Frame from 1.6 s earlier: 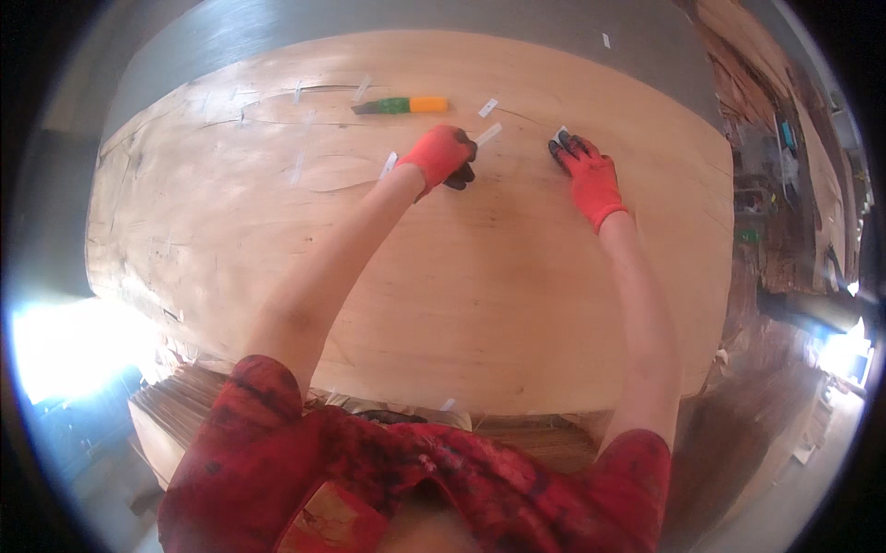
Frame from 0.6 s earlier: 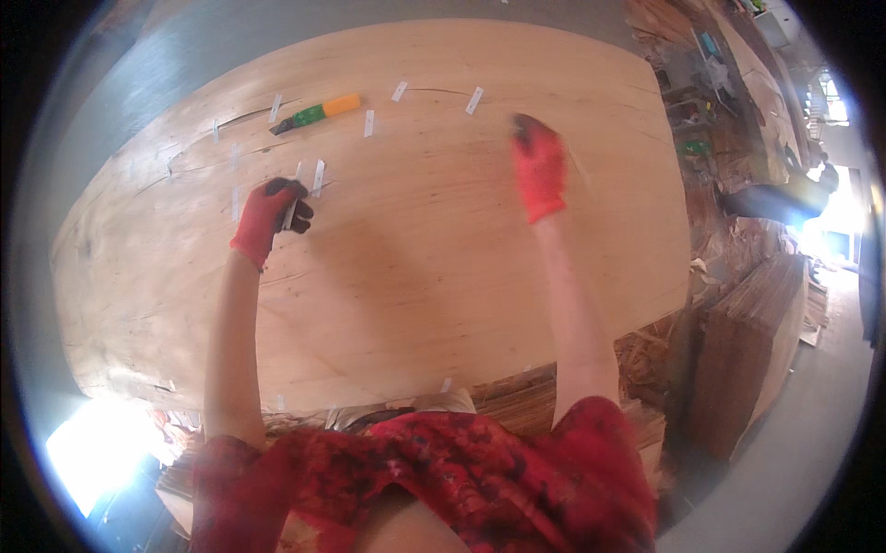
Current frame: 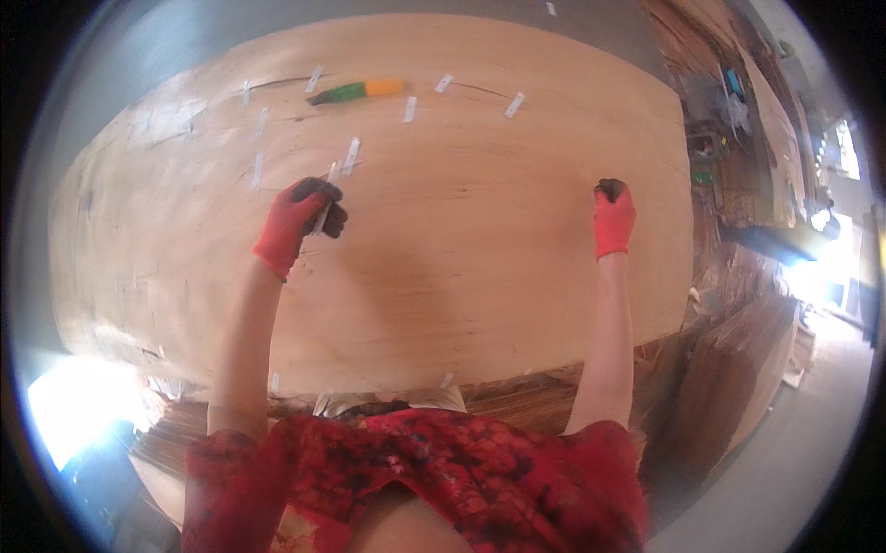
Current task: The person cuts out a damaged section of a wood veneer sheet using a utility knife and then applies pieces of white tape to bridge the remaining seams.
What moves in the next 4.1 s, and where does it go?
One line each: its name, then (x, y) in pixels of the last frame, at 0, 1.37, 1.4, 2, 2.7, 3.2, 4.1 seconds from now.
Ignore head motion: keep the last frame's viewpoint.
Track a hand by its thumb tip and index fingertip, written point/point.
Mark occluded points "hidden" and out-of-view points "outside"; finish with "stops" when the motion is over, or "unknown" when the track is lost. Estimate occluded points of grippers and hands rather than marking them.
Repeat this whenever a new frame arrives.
white tape strip: (325, 203) hidden hidden (316, 157) (324, 154) (283, 141) hidden
left hand: (325, 195)/(334, 198) (270, 183)/(273, 180) (274, 186)/(276, 183) (317, 169)/(321, 165) (325, 169)/(324, 165) (296, 129)/(303, 137) (292, 145)/(291, 153)
right hand: (594, 188)/(600, 178) (347, 112)/(349, 121) (345, 112)/(349, 121) (352, 117)/(365, 120) (337, 113)/(339, 96) (335, 122)/(322, 97) (327, 134)/(312, 131)

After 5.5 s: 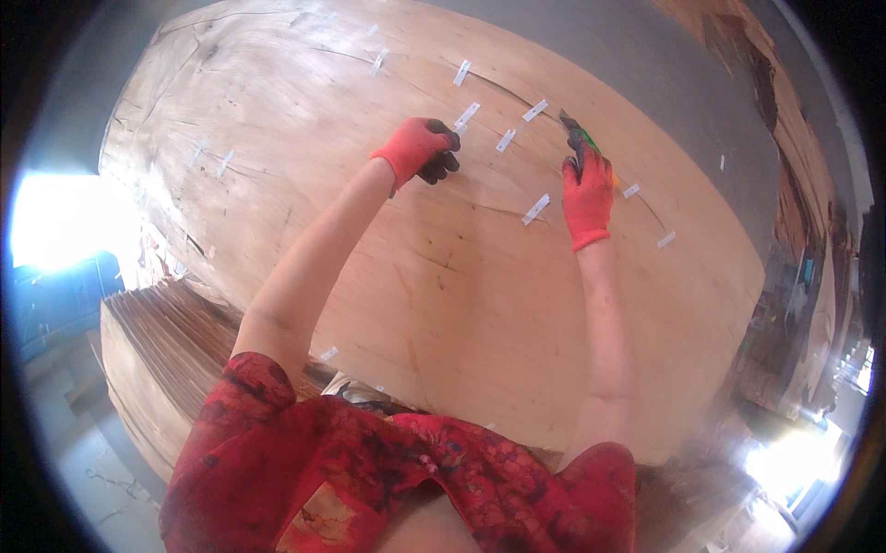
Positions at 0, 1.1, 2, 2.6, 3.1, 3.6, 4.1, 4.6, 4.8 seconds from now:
green and yellow utility knife: (588, 147) (591, 153) (583, 139) (558, 186) (540, 203) (523, 169) (522, 170) (543, 196) (628, 285)
left hand: (457, 140)/(457, 147) (496, 114)/(493, 107) (463, 170)/(476, 152) (494, 171)/(507, 147) (497, 172)/(508, 149) (495, 170)/(504, 140) unknown
right hand: (561, 162)/(576, 136) (509, 115)/(523, 67) (578, 147)/(585, 120) (587, 175)/(577, 161) (536, 173)/(548, 158) (519, 176)/(531, 146) (526, 180)/(528, 156) (544, 205)/(563, 170) (611, 294)/(634, 281)

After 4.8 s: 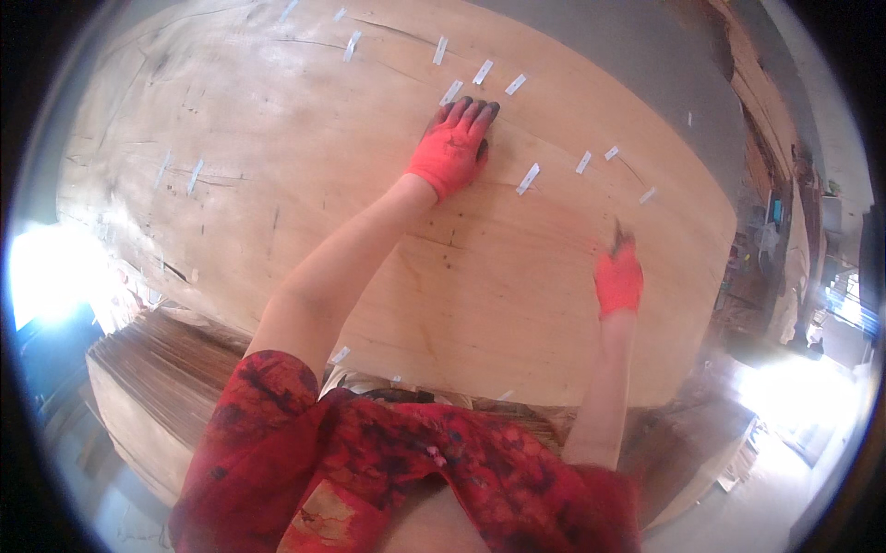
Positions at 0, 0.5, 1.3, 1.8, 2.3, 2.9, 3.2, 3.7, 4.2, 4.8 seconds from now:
green and yellow utility knife: (619, 242) (607, 352) (402, 258) (163, 211) (103, 150) (135, 138) (160, 157) (172, 160) (165, 117) (158, 84)
pointed wood veneer offcut: hidden (121, 83) (121, 83) (121, 83) (121, 83) (128, 89) (133, 102) (150, 109) (156, 89) (163, 88)
left hand: (487, 144)/(494, 111) (444, 196)/(443, 154) (188, 381)/(174, 371) (149, 341)/(143, 331) (115, 304)/(112, 294) (94, 184)/(94, 172) (119, 141)/(118, 124) (154, 133)/(153, 108) (156, 97)/(154, 76) (168, 75)/(168, 54)
right hand: (605, 252)/(623, 238) (595, 354)/(606, 349) (396, 260)/(406, 239) (169, 214)/(174, 184) (113, 153)/(106, 135) (140, 143)/(141, 130) (164, 162)/(164, 144) (174, 166)/(174, 146) (164, 122)/(174, 100) (157, 91)/(173, 71)

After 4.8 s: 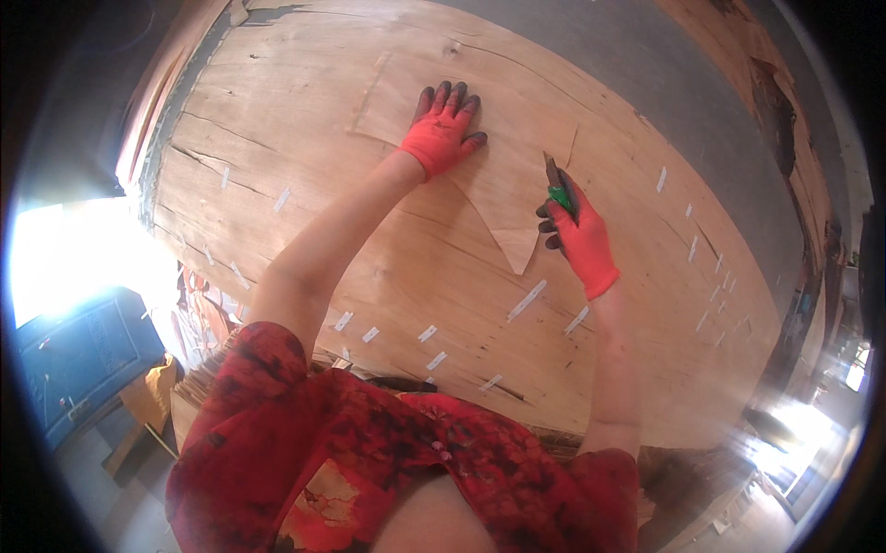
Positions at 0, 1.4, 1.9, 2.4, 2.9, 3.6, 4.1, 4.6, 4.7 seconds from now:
green and yellow utility knife: (559, 196) (590, 162) (510, 99) (517, 103) (581, 171) (511, 163) (517, 161) (535, 148) (588, 129)
pointed wood veneer offcut: (473, 152) (479, 153) (479, 153) (479, 153) (479, 153) (475, 153) (358, 145) (327, 148) (327, 148)
left hand: (482, 136)/(473, 97) (485, 115)/(463, 87) (487, 116)/(455, 70) (487, 117)/(458, 74) (484, 113)/(461, 75) (482, 111)/(463, 76) (357, 101)/(346, 75) (479, 145)/(497, 126) (478, 146)/(496, 126)
right hand: (552, 203)/(558, 175) (598, 167)/(572, 145) (529, 105)/(498, 91) (538, 107)/(505, 94) (589, 185)/(580, 154) (528, 156)/(523, 152) (530, 157)/(526, 157) (547, 151)/(544, 141) (574, 141)/(579, 127)

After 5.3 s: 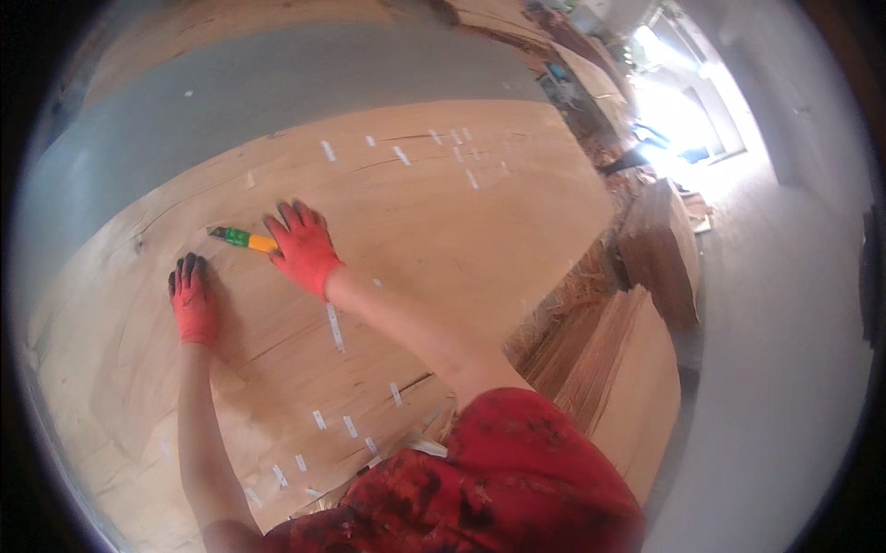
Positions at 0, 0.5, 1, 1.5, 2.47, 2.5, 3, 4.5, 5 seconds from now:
left hand: (202, 280)/(201, 257) (198, 273)/(185, 246) (170, 507)/(156, 492) outside unknown
right hand: (277, 257)/(273, 221) (434, 352)/(438, 324) (398, 352)/(389, 331) (197, 484)/(180, 470) (150, 503)/(130, 485) (151, 503)/(131, 485) (130, 518)/(117, 499) unknown

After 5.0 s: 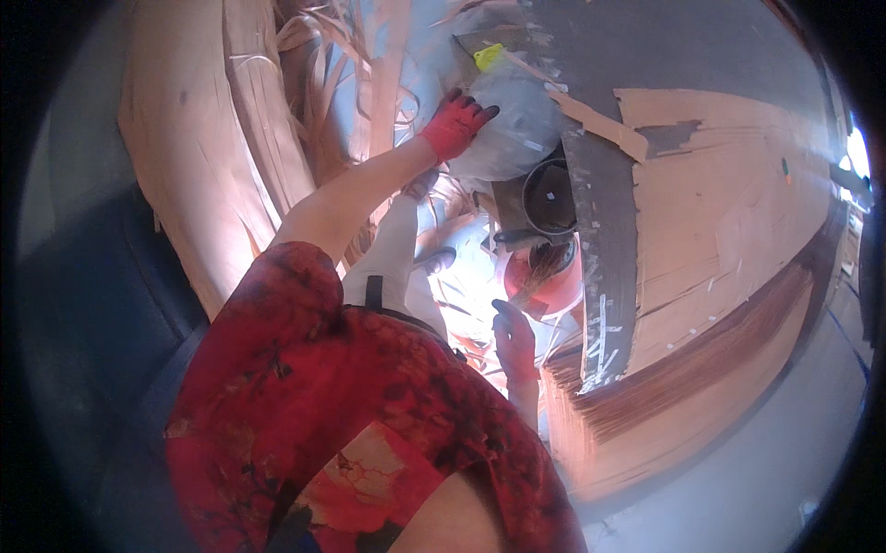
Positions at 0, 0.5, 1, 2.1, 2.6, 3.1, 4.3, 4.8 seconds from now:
long white tape strip: hidden hidden (478, 215) hidden (471, 164) (484, 210) (530, 229) (527, 283)
left hand: (471, 126)/(492, 109) (473, 142)/(476, 138) (464, 223)/(472, 219) (531, 199)/(532, 193) (419, 128)/(412, 123) (472, 171)/(475, 164) (510, 216)/(534, 206) (511, 211)/(530, 202)
right hand: (500, 321)/(498, 304) (499, 296)/(499, 280) (498, 222)/(479, 206) (510, 224)/(539, 212) (505, 216)/(535, 202) (494, 240)/(489, 233) (526, 249)/(524, 244) (519, 361)/(515, 359)

